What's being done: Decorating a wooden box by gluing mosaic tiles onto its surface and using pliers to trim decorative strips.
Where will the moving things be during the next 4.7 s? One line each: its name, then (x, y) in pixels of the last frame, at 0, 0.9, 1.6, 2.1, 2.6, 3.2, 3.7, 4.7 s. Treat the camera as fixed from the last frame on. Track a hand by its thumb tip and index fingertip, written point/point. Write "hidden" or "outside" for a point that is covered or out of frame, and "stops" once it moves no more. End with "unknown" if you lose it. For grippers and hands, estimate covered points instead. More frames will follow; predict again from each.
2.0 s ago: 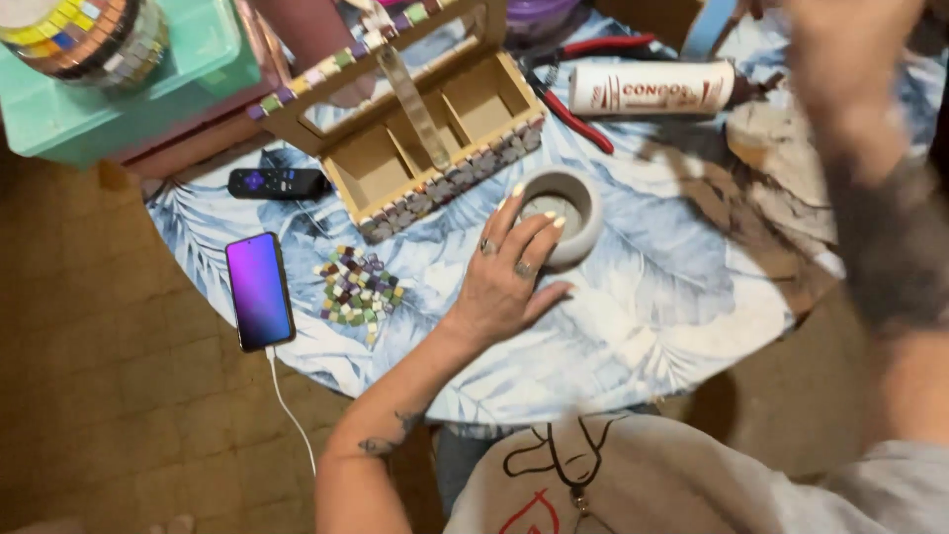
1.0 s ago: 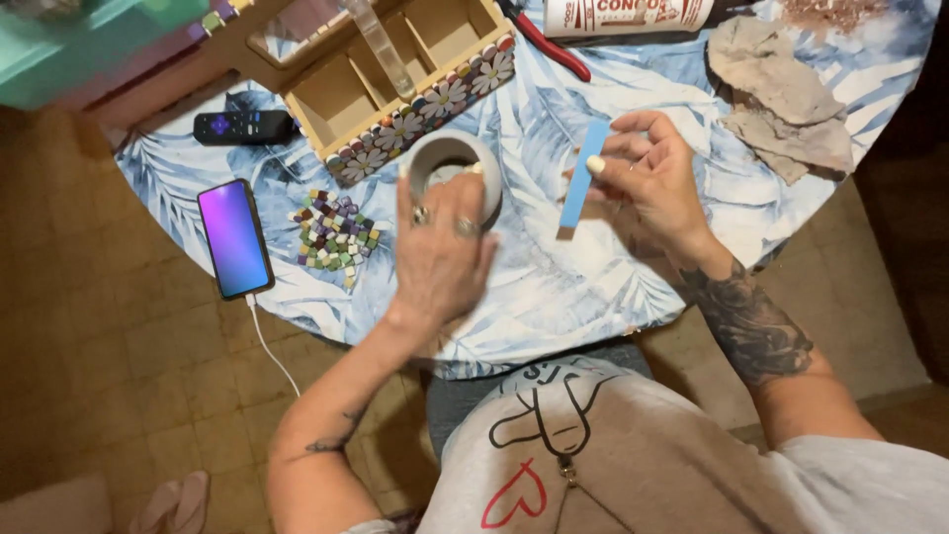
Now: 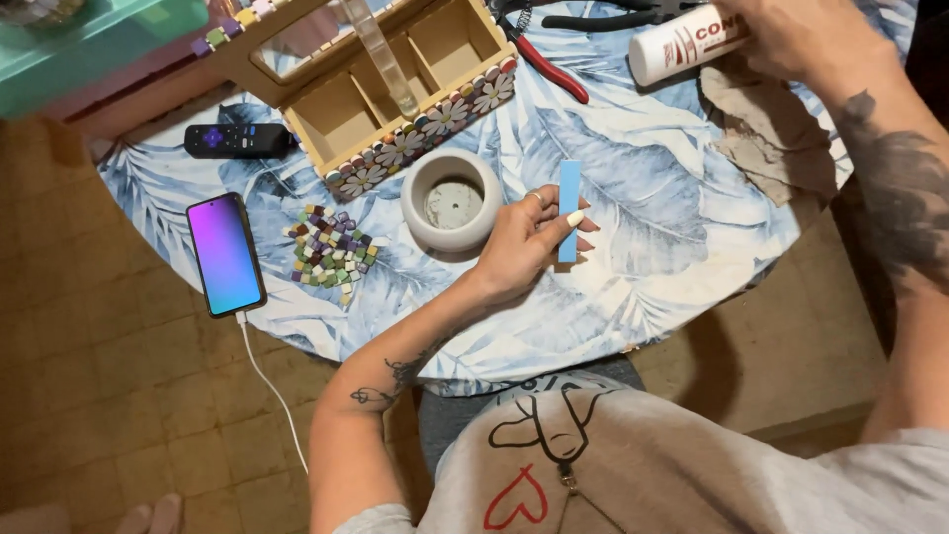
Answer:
long blue tile strip: (569, 211) (589, 222) (597, 181) (578, 135) (572, 144) stops
white glue bottle: (700, 36) (751, 33) stops
red-handled tile nippers: (531, 47) outside (678, 37) (674, 88) (675, 138) (671, 149) (664, 153) (659, 156)
left hand: (575, 215)/(583, 209) (599, 225)/(605, 221) (605, 173)/(612, 164) (576, 130)/(559, 146) (566, 139)/(566, 141) (572, 141)/(565, 147) (571, 142)/(573, 141) (570, 143)/(577, 143)
right hand: (745, 60)/(728, 35) outside (734, 63)/(737, 86) (666, 119)/(680, 71) (697, 161)/(689, 139) (706, 175)/(693, 146) (700, 177)/(684, 145) (695, 181)/(679, 153)

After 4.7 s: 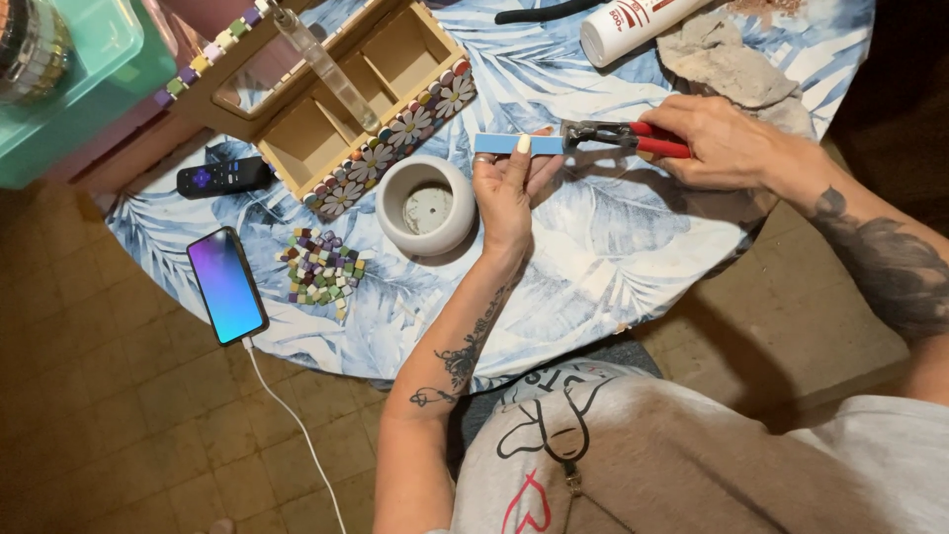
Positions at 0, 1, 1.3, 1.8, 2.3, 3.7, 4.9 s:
long blue tile strip: (520, 144) (538, 138) (545, 131) (560, 117) stops
red-handled tile nippers: (626, 136) (650, 117) (661, 85) (631, 104) (629, 113) (626, 130) (626, 137)
small blue tile piece: hidden (582, 140) (581, 103) (573, 74) (586, 74) (580, 102) (586, 112)
left hand: (523, 139)/(533, 138) (565, 149)/(569, 128) (569, 108)/(570, 94) (561, 73)/(555, 60) (580, 77)/(574, 63) (571, 102)/(571, 121) (578, 108)/(561, 128)
right hand: (662, 157)/(643, 131) (659, 148)/(666, 133) (649, 110)/(647, 103) (647, 117)/(642, 93) (646, 143)/(637, 97) (645, 152)/(637, 118) (648, 168)/(631, 113)

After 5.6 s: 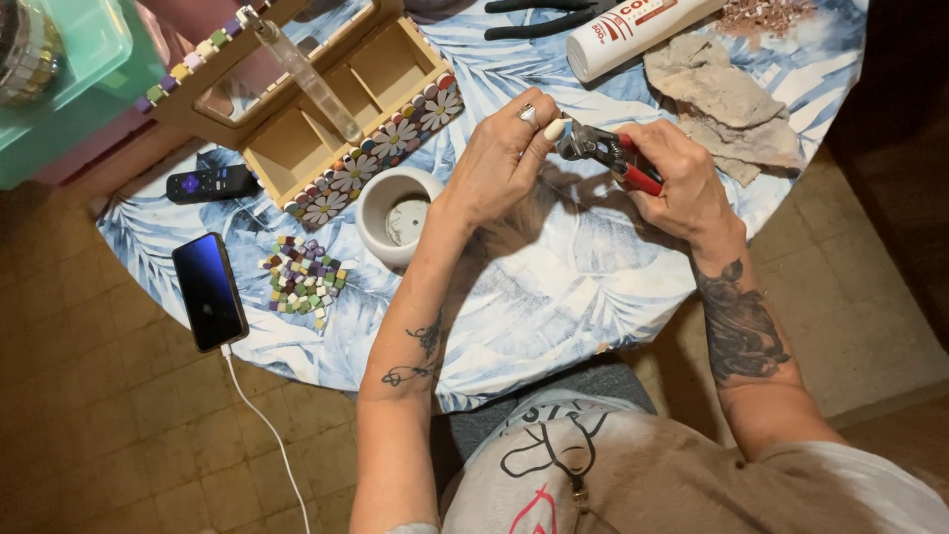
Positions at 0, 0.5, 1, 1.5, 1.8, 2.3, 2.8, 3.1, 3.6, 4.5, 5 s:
red-handled tile nippers: (615, 153) (619, 151) (619, 152) (607, 157) (607, 157) (608, 161) (630, 149) (640, 148) (638, 144) (646, 148) (653, 149)
left hand: (557, 124)/(542, 142) (562, 119)/(551, 142) (562, 123)/(549, 142) (547, 127)/(538, 143) (546, 132)/(533, 146) (550, 138)/(537, 147) (556, 125)/(566, 138) (561, 113)/(570, 133) (554, 108)/(569, 130) (562, 115)/(566, 137) (570, 117)/(567, 141)
right hand: (633, 173)/(614, 136) (637, 178)/(623, 140) (642, 179)/(625, 143) (631, 183)/(607, 129) (629, 184)/(607, 128) (621, 181)/(608, 133) (639, 176)/(633, 133) (661, 180)/(645, 139) (654, 174)/(642, 132) (662, 175)/(645, 134) (674, 174)/(652, 131)

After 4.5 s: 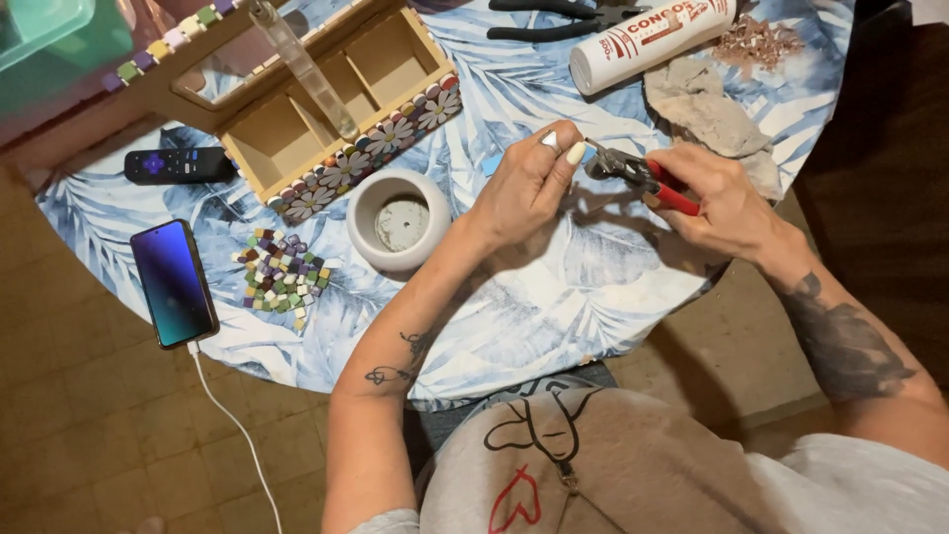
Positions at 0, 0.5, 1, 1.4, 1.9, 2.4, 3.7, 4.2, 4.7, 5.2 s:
small blue tile piece: (589, 151) (595, 157) (596, 157) (596, 157) (593, 165) (594, 172) (597, 162) (595, 164) (594, 166) (595, 178)
left hand: (577, 149)/(576, 169) (585, 152)/(578, 173) (585, 155)/(570, 177) (586, 155)/(583, 169) (585, 164)/(574, 177) (584, 170)/(577, 180) (586, 158)/(576, 185) (585, 160)/(578, 181) (584, 163)/(579, 179) (587, 172)/(578, 191)
right hand: (656, 205)/(644, 163) (668, 205)/(651, 161) (671, 197)/(655, 168) (681, 207)/(664, 183) (674, 201)/(655, 165) (673, 207)/(651, 168) (677, 205)/(659, 174) (672, 202)/(657, 173) (681, 209)/(664, 190) (678, 210)/(659, 170)

